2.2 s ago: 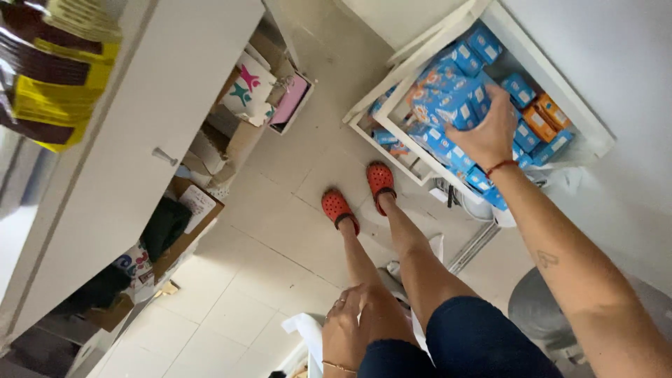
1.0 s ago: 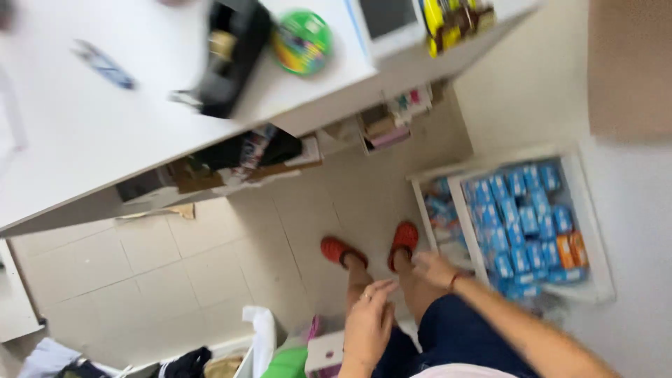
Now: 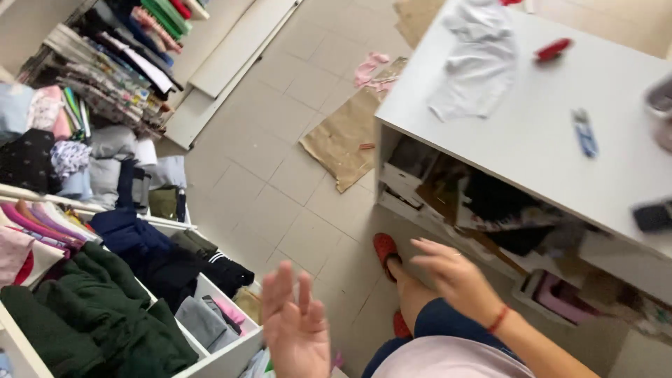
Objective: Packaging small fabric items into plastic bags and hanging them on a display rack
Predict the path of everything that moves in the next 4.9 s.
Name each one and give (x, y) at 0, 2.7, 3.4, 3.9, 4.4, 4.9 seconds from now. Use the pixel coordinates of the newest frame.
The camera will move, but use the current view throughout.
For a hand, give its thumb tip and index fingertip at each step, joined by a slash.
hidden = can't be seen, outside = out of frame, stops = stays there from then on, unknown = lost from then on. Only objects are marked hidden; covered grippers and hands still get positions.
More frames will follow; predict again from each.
red-handled screwdriver: hidden (331, 77) outside outside outside outside
left hand: (289, 304)/(280, 278) (304, 147)/(308, 148) outside outside outside outside
right hand: (432, 270)/(410, 270) (326, 84)/(330, 85) outside outside outside outside

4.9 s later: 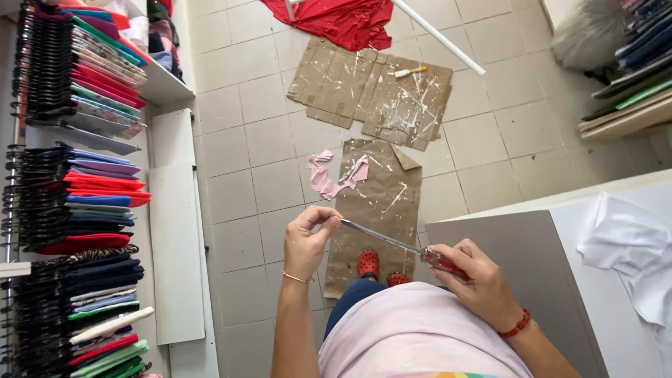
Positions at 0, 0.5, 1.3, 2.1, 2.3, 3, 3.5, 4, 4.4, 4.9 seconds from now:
red-handled screwdriver: (408, 248) (415, 252) (438, 233) (442, 236) (447, 234) (457, 232) (455, 228) (468, 239) (534, 241) outside
left hand: (338, 218)/(339, 221) (299, 203)/(299, 208) (326, 205)/(328, 201) (323, 200)/(330, 215) (344, 214)/(331, 192) (352, 210)/(342, 220) (347, 202)/(338, 209) (361, 203)/(354, 201) (407, 190)/(410, 185) (547, 189)/(545, 190)
right hand: (435, 273)/(432, 250) (445, 281)/(439, 257) (458, 268)/(456, 247) (460, 271)/(459, 252) (463, 270)/(462, 252) (471, 267)/(468, 250) (470, 262)/(466, 246) (451, 265)/(474, 277) (513, 264)/(527, 255) outside

